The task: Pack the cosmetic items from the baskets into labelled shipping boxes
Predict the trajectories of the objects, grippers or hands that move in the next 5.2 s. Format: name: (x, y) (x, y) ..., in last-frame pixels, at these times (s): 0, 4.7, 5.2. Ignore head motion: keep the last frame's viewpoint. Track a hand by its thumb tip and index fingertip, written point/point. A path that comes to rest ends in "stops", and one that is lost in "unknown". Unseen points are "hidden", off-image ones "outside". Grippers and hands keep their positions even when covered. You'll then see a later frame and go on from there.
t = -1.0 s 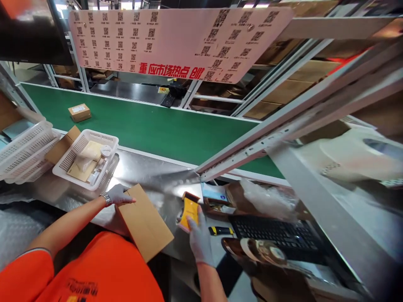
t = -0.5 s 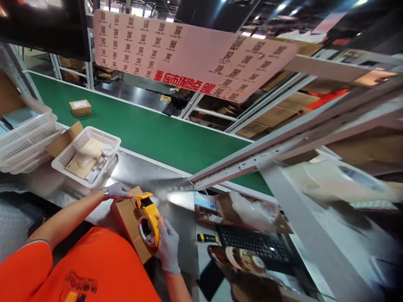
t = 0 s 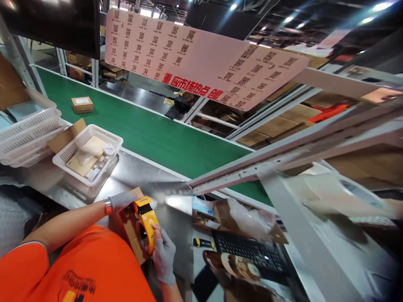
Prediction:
bunch of flat tan cosmetic boxes: (87, 156) (86, 166) (86, 171)

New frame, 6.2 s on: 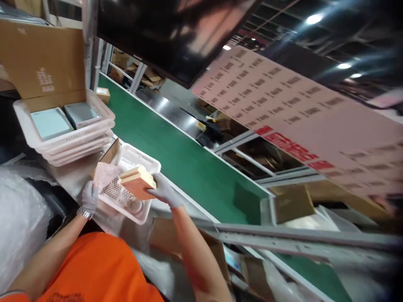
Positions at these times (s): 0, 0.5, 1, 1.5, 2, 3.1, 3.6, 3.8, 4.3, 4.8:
bunch of flat tan cosmetic boxes: (138, 182) (201, 252) (187, 253) (189, 243) stops
clear bubble wrap bag: (106, 178) (141, 188) (170, 226) (178, 232) (153, 219) (121, 177) (124, 173) (127, 173) (140, 194) (147, 207)
round white cosmetic jar: (141, 171) (141, 171) (141, 171) (141, 171) (141, 171) (141, 178) (134, 172) (145, 171) (156, 197) (153, 208)
left hand: (95, 184)/(96, 188) (134, 197)/(133, 200) (157, 222)/(160, 237) unknown
right hand: (146, 190)/(147, 180) (227, 279)/(219, 254) (196, 249)/(190, 240) (193, 245)/(185, 245) (148, 220)/(153, 225) (143, 175)/(143, 174) (135, 173)/(138, 169) (147, 173)/(145, 172) (157, 197)/(154, 193) (152, 214)/(161, 205)

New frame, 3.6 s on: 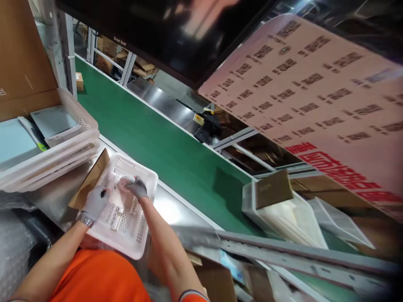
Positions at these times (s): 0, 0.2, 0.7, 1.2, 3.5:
clear bubble wrap bag: (112, 191) (116, 191) (131, 222) (140, 237) outside
round white cosmetic jar: (126, 185) (138, 189) (153, 226) (150, 240) outside
left hand: (108, 191)/(107, 195) (111, 189)/(111, 192) (131, 210)/(126, 218) (140, 226)/(139, 226) (168, 295)/(161, 300)
right hand: (127, 187)/(131, 181) (139, 194)/(137, 190) (151, 227)/(148, 217) (146, 246)/(157, 231) unknown

